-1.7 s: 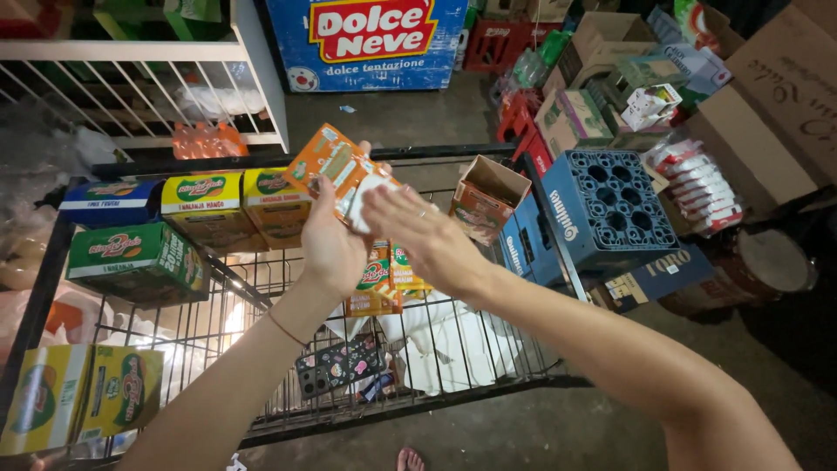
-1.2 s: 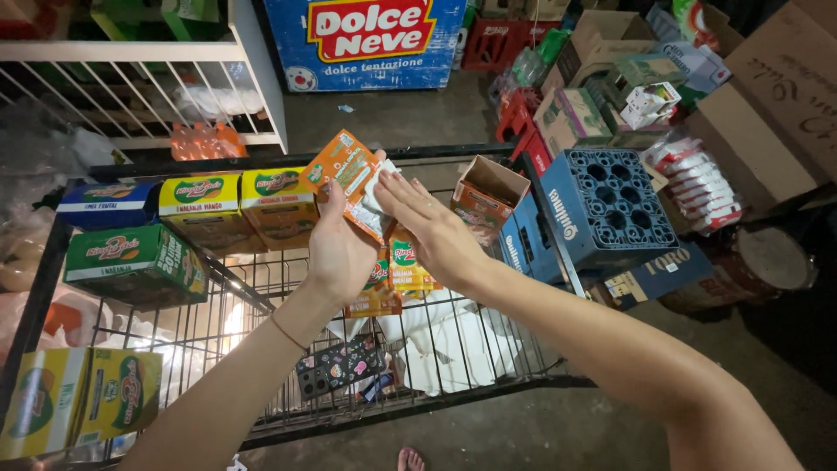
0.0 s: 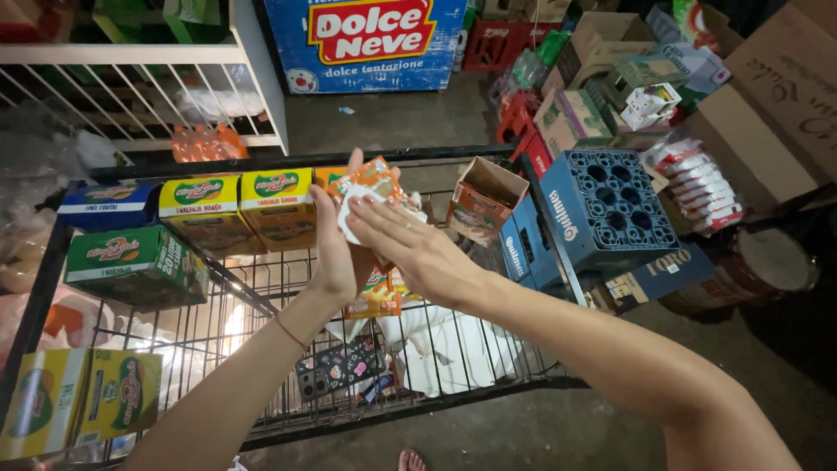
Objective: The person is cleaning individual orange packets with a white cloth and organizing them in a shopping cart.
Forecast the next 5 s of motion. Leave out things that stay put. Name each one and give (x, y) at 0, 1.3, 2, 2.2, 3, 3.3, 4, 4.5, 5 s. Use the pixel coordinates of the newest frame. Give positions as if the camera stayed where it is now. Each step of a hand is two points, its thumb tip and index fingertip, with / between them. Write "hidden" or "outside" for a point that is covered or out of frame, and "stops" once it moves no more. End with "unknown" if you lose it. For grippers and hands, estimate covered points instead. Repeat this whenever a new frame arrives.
white cloth: (360, 212) (382, 188) (424, 193) (420, 180) (368, 211) (376, 186) (374, 190) (363, 203) (350, 218)
orange drink packet: (377, 194) (369, 188) (373, 196) (358, 190) (323, 172) (325, 179) (347, 180) (363, 178) (372, 188)
left hand: (307, 184)/(357, 151) (332, 193)/(371, 152) (380, 196)/(390, 198) (360, 168)/(367, 175) (290, 175)/(339, 147) (292, 171)/(337, 148) (323, 175)/(381, 155) (321, 180)/(392, 162) (304, 187)/(352, 142)
right hand: (387, 241)/(346, 222) (381, 238)/(378, 171) (386, 213)/(398, 203) (409, 188)/(415, 181) (393, 230)/(354, 218) (411, 217)/(374, 193) (405, 223)/(367, 192) (389, 228)/(357, 202) (384, 243)/(340, 222)

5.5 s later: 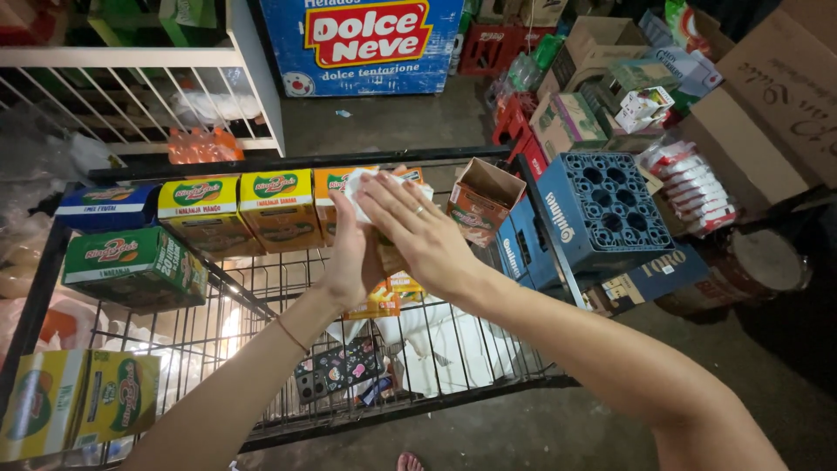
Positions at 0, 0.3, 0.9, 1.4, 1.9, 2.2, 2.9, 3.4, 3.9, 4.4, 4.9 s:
white cloth: (364, 191) (381, 167) (430, 141) (398, 162) (376, 184) (384, 181) (384, 199) (382, 199) (377, 196) (400, 172) (428, 153)
orange drink packet: (392, 209) (390, 228) (390, 213) (389, 213) (418, 180) (425, 196) (486, 173) (473, 185) hidden hidden hidden
left hand: (332, 187)/(416, 188) (365, 174)/(408, 176) (367, 200)/(360, 202) (402, 177)/(388, 191) (402, 199)/(400, 200) (405, 203)/(401, 194) (379, 201)/(382, 180) (379, 201)/(383, 179) (372, 200)/(378, 176) (396, 222)/(391, 184) (436, 309)/(425, 248)
right hand: (384, 227)/(355, 199) (406, 213)/(383, 166) (446, 162)/(441, 122) (420, 181)/(414, 182) (452, 153)/(462, 140) (420, 192)/(449, 200) (497, 169)/(495, 157) (473, 182)/(479, 187) (449, 169)/(466, 173) (412, 200)/(416, 196) (442, 169)/(425, 149)

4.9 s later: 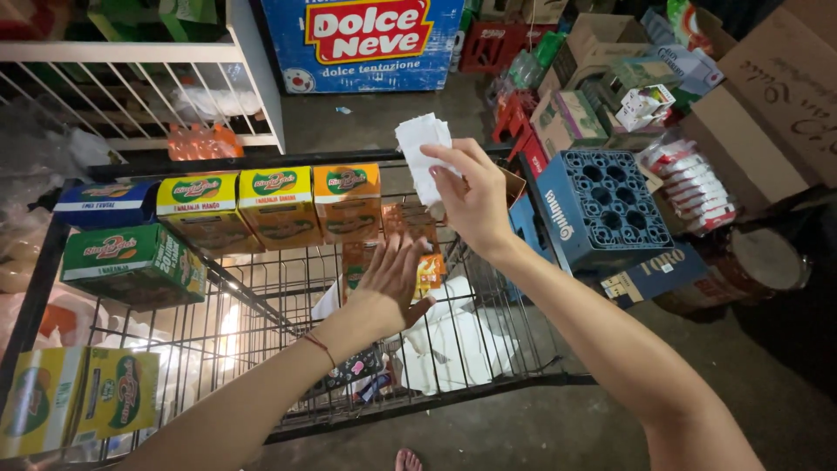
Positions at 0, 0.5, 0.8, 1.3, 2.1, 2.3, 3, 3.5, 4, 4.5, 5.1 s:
white cloth: (425, 150) (423, 152) (425, 153) (441, 143) (429, 138) (422, 139) (399, 185) (365, 200) (352, 224) (380, 178) (383, 171)
orange drink packet: (424, 264) (432, 265) (441, 266) (447, 210) (407, 187) (397, 197) (337, 166) (327, 164) (335, 164) (347, 171) (370, 182)
left hand: (433, 307)/(422, 245) (431, 309)/(437, 261) (431, 301)/(446, 276) (414, 207)/(433, 188) (406, 186)/(406, 186) (406, 196)/(406, 197) (343, 157)/(345, 174) (312, 161)/(348, 143) (323, 169)/(361, 145) (331, 159)/(376, 146) (335, 159)/(388, 148)
right hand: (438, 166)/(422, 146) (434, 166)/(418, 149) (432, 167)/(419, 150) (457, 155)/(440, 144) (429, 165)/(438, 177) (424, 170)/(426, 163) (415, 197)/(390, 192) (394, 221)/(356, 208) (398, 235)/(344, 224) (406, 210)/(371, 179) (412, 205)/(379, 166)

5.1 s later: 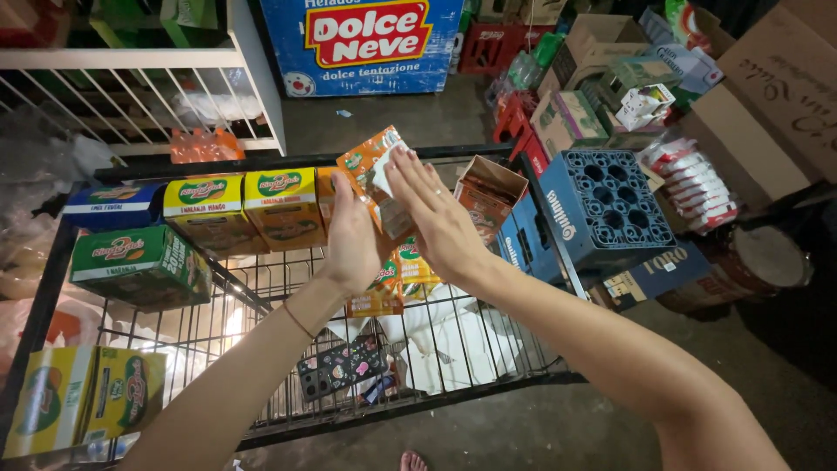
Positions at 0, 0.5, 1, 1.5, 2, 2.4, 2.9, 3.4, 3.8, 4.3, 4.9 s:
white cloth: (387, 171) (370, 189) (397, 161) (386, 192) (444, 179) (432, 170) (362, 222) (375, 191) (384, 177) (371, 193) (363, 202)
orange drink packet: (379, 181) (395, 192) (390, 202) (378, 176) (401, 184) (359, 165) (333, 153) (344, 158) (364, 166) (391, 167) (390, 179)
left hand: (342, 160)/(392, 149) (343, 180)/(411, 179) (353, 165)/(387, 155) (376, 177)/(360, 133) (397, 177)/(355, 132) (351, 157)/(381, 165) (307, 159)/(345, 132) (320, 164)/(375, 144) (332, 171)/(387, 150) (347, 181)/(410, 172) (338, 181)/(398, 170)
right hand: (416, 205)/(384, 167) (395, 224)/(352, 202) (433, 213)/(400, 154) (385, 228)/(379, 174) (416, 187)/(423, 183) (427, 173)/(426, 158) (388, 241)/(348, 226) (407, 222)/(363, 195) (405, 208)/(375, 171) (399, 223)/(358, 201) (390, 232)/(350, 208)

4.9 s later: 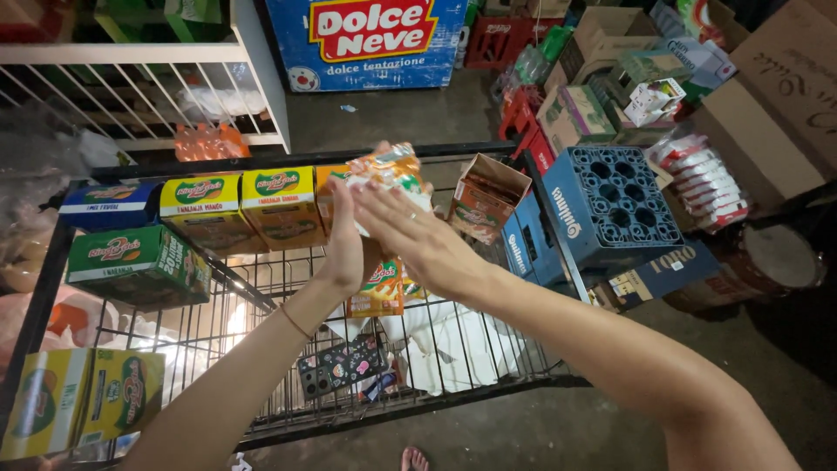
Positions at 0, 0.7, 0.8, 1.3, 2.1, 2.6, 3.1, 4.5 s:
white cloth: (361, 203) (407, 152) (430, 148) (428, 171) (405, 216) (405, 196) (406, 195) (406, 143)
orange drink packet: (388, 181) (390, 205) (389, 202) (397, 209) (444, 175) (501, 167) (480, 178) hidden
orange drink packet: (377, 285) (377, 285) (377, 285) (377, 285) (377, 285) (377, 285) (377, 285) (377, 265)
left hand: (333, 183)/(397, 171) (387, 189)/(383, 180) (382, 187)/(376, 185) (385, 185)/(391, 188) (410, 202)/(409, 190) (403, 193)/(404, 170) (400, 193)/(400, 169) (414, 303)/(388, 249)
right hand: (389, 234)/(348, 210) (442, 189)/(409, 147) (451, 163)/(436, 129) (445, 154)/(433, 145) (448, 172)/(463, 160) (514, 164)/(517, 145) (473, 174)/(486, 183) (410, 163)/(404, 137)

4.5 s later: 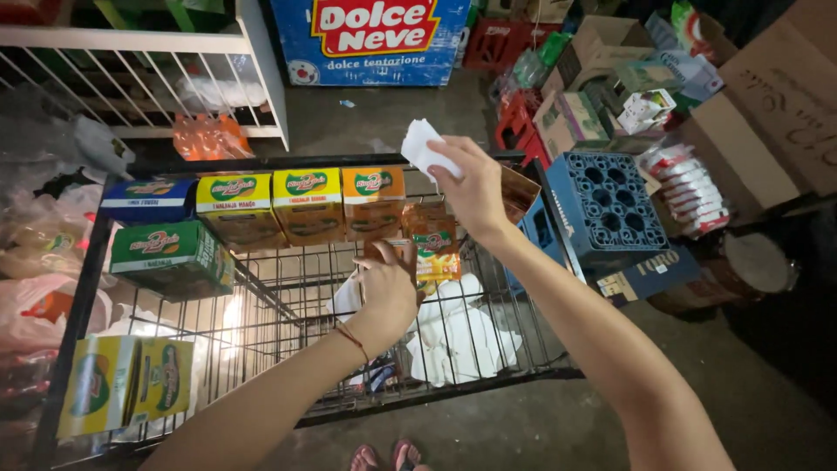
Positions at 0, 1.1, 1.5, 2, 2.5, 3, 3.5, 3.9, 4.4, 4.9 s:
white cloth: (428, 149) (426, 146) (420, 156) (421, 159) (352, 201) (367, 175) (369, 169) (354, 200) (352, 196) (375, 162)
orange drink packet: (390, 262) (416, 235) (372, 158) (377, 190) (334, 171) (328, 173) (335, 171) (359, 171) (369, 175) (386, 214)
left hand: (425, 299)/(402, 247) (398, 293)/(422, 254) (329, 166)/(346, 138) (386, 179)/(374, 175) (310, 174)/(337, 169) (302, 165)/(340, 142) (309, 165)/(346, 149) (301, 183)/(338, 163) (309, 184)/(380, 165) (319, 189)/(395, 167)
right hand: (430, 167)/(427, 144) (433, 155)/(429, 146) (421, 152)/(409, 153) (407, 171)/(407, 157) (374, 227)/(348, 227) (397, 201)/(357, 194) (401, 193)/(363, 179) (377, 222)/(340, 212) (377, 223)/(345, 208) (395, 197)/(361, 172)

